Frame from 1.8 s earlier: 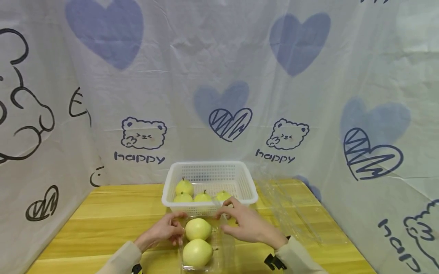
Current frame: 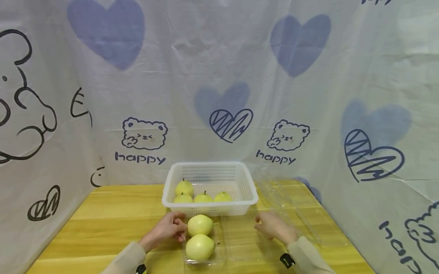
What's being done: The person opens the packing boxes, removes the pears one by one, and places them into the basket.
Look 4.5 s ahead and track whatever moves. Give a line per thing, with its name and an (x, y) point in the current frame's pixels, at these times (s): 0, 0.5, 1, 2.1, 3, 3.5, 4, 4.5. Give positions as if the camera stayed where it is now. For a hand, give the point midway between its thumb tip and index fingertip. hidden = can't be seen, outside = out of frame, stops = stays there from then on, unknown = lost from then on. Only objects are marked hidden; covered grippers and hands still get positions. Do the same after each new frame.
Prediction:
yellow pear: (200, 247) (200, 247) (203, 249) (208, 245) (206, 235) (204, 229) (197, 207) (188, 196)
left hand: (187, 217) (189, 219) (204, 233) (212, 241) (212, 230) (207, 226) (201, 196) (197, 191)
right hand: (251, 221) (242, 203) (236, 200) stops

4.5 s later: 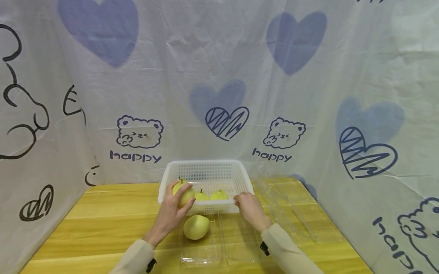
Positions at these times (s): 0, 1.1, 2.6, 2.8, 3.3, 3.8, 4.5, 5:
yellow pear: (184, 195) (193, 178) (198, 179) (199, 179) (199, 183) (200, 186) stops
left hand: (193, 189) (202, 178) (207, 180) (207, 181) (206, 183) (203, 182) (200, 189) (194, 195)

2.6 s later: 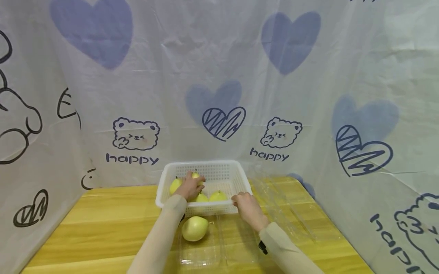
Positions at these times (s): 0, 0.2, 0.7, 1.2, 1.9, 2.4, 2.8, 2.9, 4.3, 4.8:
left hand: (204, 181) (205, 182) (204, 184) (200, 183) (198, 190) (192, 197) (188, 198) (184, 198) (162, 190) (162, 192)
right hand: (231, 201) (231, 200) (231, 200) (231, 200) (230, 200) (230, 200) (229, 198) (227, 199) (201, 216) (194, 221)

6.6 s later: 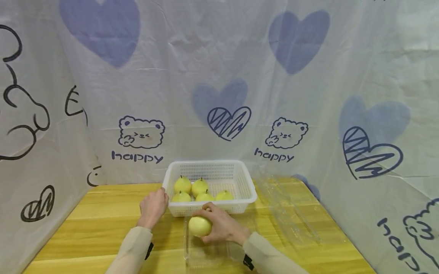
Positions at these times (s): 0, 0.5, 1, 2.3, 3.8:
yellow pear: (200, 225) (206, 205) (226, 180) (234, 185) hidden
right hand: (197, 222) (203, 202) (222, 178) (230, 182) unknown

